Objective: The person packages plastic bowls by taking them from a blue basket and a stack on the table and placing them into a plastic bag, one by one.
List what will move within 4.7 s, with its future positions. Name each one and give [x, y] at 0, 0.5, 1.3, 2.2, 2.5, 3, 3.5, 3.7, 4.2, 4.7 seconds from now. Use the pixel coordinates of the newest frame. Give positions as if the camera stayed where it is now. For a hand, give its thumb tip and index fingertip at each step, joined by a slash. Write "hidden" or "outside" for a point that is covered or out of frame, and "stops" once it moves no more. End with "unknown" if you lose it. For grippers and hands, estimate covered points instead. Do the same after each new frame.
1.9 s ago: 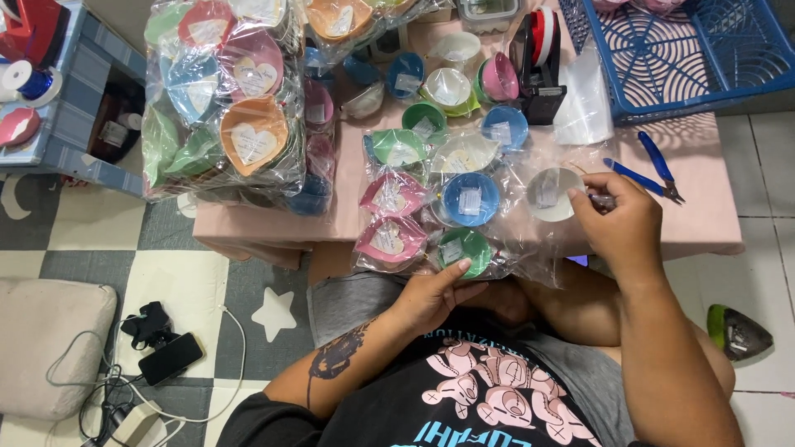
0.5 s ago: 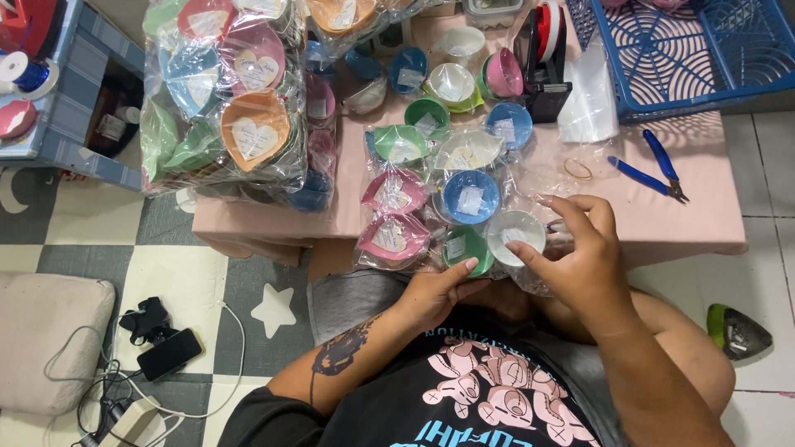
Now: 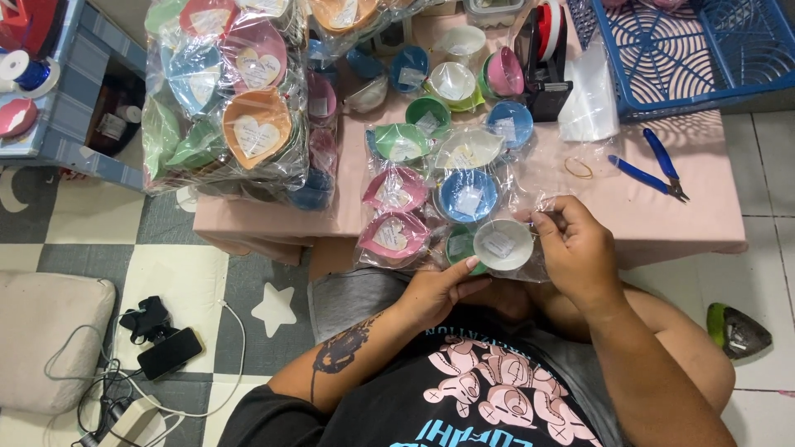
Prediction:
white wrapped bowl: [503, 245] [481, 249] [469, 247] [480, 229] [486, 234] [474, 241] stops
pink wrapped bowl: [504, 72] [504, 72] [504, 72] [504, 72] [504, 72] [504, 72] [504, 72] [504, 72] [506, 66] [611, 181]
left hand: [478, 256]/[470, 235] [480, 258]/[476, 242] [481, 260]/[483, 240] [494, 247]/[497, 254] [511, 303]/[525, 274] [481, 233]/[480, 178] [483, 221]/[491, 170] stops
right hand: [537, 213]/[533, 215] [522, 214]/[516, 208] [507, 246]/[502, 234] [507, 225]/[511, 202] [509, 228]/[510, 223] [515, 218]/[504, 218] [513, 224]/[495, 223] [586, 159]/[566, 171] [510, 86]/[514, 83] [622, 183]/[618, 199]

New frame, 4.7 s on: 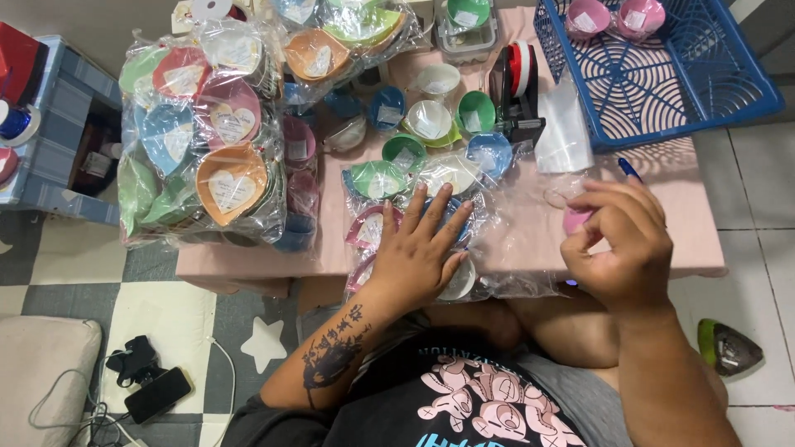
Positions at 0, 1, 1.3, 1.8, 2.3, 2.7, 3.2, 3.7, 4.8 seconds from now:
pink wrapped bowl: [581, 223] [529, 228] [523, 249] [507, 256] [498, 260] [495, 260] [485, 265] [472, 267] [465, 272]
left hand: [467, 253]/[468, 202] [455, 247]/[469, 204] [455, 246]/[470, 204] [455, 247]/[469, 204] [455, 247]/[470, 205] [465, 253]/[468, 203] [466, 252]/[467, 199] [463, 255]/[472, 210] [458, 311]/[437, 236]
right hand: [593, 223]/[590, 239] [543, 239]/[550, 214] [533, 244]/[537, 223] [545, 242]/[532, 227] [526, 247]/[526, 240] [545, 237]/[535, 235] [524, 243]/[509, 237] [510, 238]/[496, 236] [482, 254]/[484, 238]

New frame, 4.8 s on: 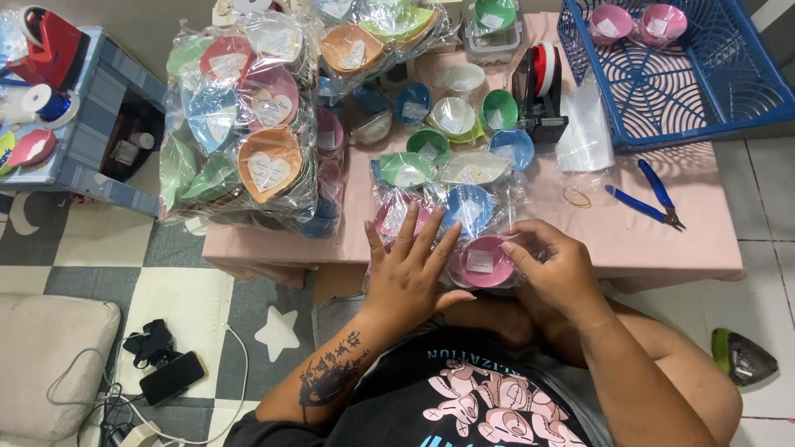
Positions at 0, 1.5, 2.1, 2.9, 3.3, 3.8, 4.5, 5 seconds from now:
pink wrapped bowl: [486, 261] [466, 270] stops
clear plastic bag of bowls: [452, 222] [455, 223] [452, 224] [436, 228] [438, 231] [436, 229] stops
left hand: [478, 298]/[459, 224] [462, 266]/[467, 223] [505, 233]/[502, 183] [492, 229]/[484, 184] [494, 226]/[484, 181] [488, 226]/[481, 178] [482, 224]/[478, 176] [481, 221]/[478, 176]
right hand: [501, 245]/[504, 230] [515, 239]/[505, 243] [527, 245]/[510, 238] [504, 228]/[484, 215] [565, 144]/[560, 137] [457, 117]/[439, 90] [400, 130]/[377, 124] [393, 132]/[386, 127]

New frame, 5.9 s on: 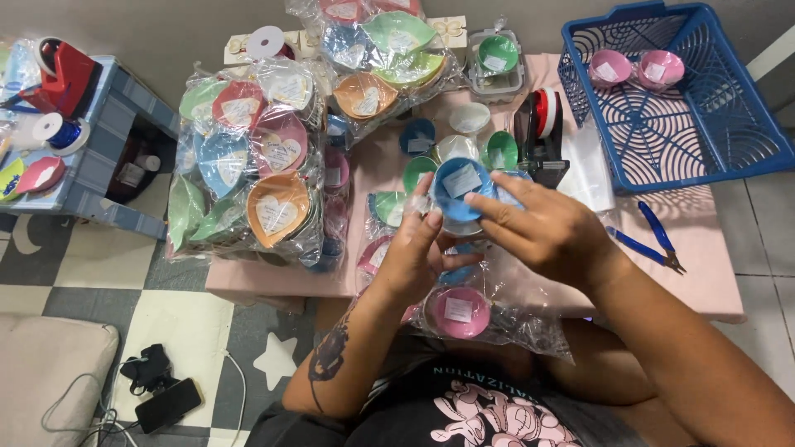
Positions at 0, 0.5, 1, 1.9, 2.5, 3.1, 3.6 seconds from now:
blue wrapped bowl: [462, 187] [489, 226] [561, 274] [515, 281] [501, 284] stops
white wrapped bowl: [458, 220] [460, 225] [551, 242] hidden hidden hidden hidden
blue wrapped bowl: [511, 190] [511, 190] [511, 190] [511, 190] [511, 190] [510, 189] [614, 251]
left hand: [439, 214]/[426, 177] [482, 252]/[456, 198] [553, 265]/[542, 200] [500, 269]/[494, 223] [490, 272]/[495, 223] [488, 271]/[495, 223] [496, 269]/[492, 224]
right hand: [477, 223]/[484, 222] [484, 235]/[471, 206] [545, 259]/[545, 209] [510, 277]/[529, 258] [569, 244]/[558, 236] [523, 169]/[526, 167] [633, 230]/[639, 224]

